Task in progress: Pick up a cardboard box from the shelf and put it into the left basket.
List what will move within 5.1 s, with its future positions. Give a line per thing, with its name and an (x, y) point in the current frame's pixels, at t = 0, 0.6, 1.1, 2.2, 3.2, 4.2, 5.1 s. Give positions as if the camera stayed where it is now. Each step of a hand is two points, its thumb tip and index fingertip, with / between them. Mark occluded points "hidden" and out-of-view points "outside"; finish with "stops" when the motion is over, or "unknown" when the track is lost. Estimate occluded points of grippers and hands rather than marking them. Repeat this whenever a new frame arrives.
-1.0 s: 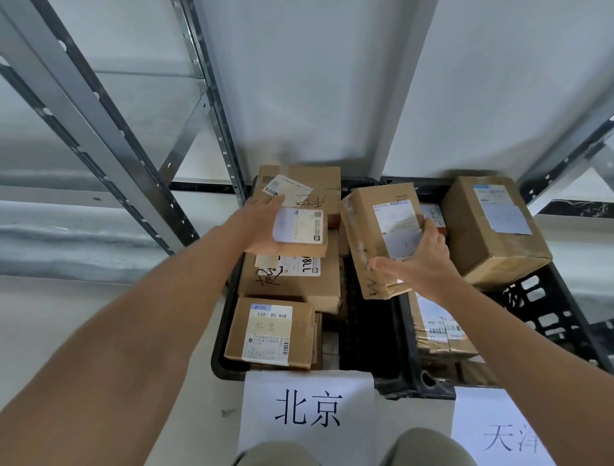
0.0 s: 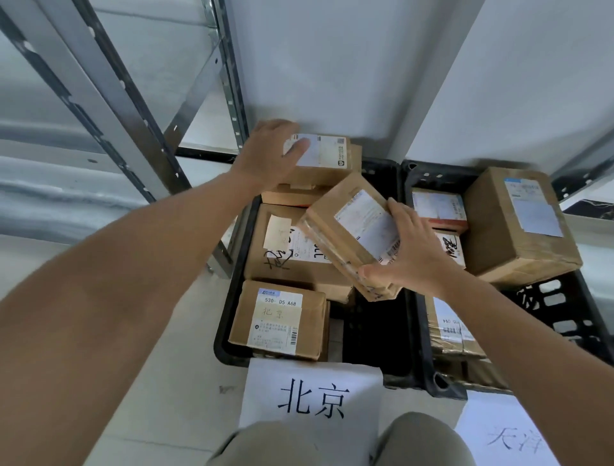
small cardboard box with red-marked label: (315, 160) (313, 161) (313, 161) (321, 189) (296, 265) (360, 282) (385, 329)
medium cardboard box with WST handwriting: (355, 235) (302, 228) (304, 222) stops
left hand: (305, 141)/(297, 131) (258, 219)/(254, 205) (269, 196)/(262, 174) (272, 178)/(266, 181) (255, 264)/(253, 260) (313, 271)/(316, 263) (359, 346)/(353, 284)
right hand: (357, 271)/(388, 197) (315, 259)/(336, 228) (330, 216)/(352, 192) (365, 184)/(377, 181) (327, 260)/(339, 255) (396, 264)/(407, 266) (417, 305)/(417, 284)

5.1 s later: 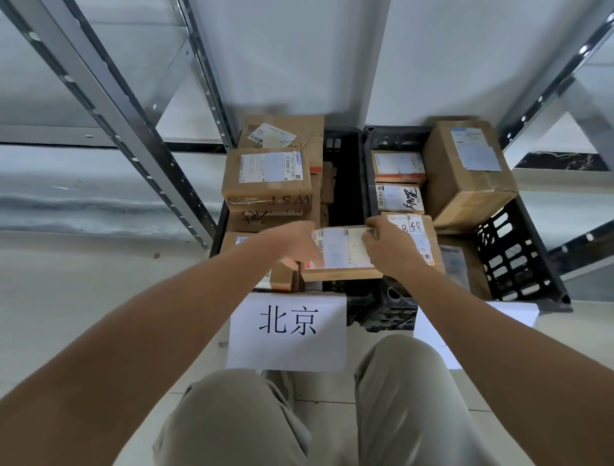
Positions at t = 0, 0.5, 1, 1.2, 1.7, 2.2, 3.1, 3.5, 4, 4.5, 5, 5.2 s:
small cardboard box with red-marked label: (342, 253) (334, 263) (335, 249) (357, 227) (344, 213) (342, 207) (340, 173) (337, 178) (339, 174) (337, 164) stops
left hand: (319, 266)/(315, 223) (304, 284)/(309, 239) (335, 270)/(325, 226) (331, 208)/(325, 193) (322, 218)/(332, 226) (332, 237)/(331, 215) (332, 200)/(328, 180) (338, 204)/(336, 207) (344, 221)/(338, 198) (336, 217)/(337, 197) (340, 200)/(338, 174) (341, 199)/(338, 175)
right hand: (367, 230)/(369, 217) (338, 272)/(349, 239) (325, 271)/(345, 221) (340, 241)/(377, 215) (323, 234)/(359, 212) (336, 238)/(351, 207) (350, 200)/(350, 185) (348, 202)/(347, 195) (337, 193)/(338, 197) (339, 182)/(337, 186) (347, 192)/(340, 170) (343, 192)/(340, 175)

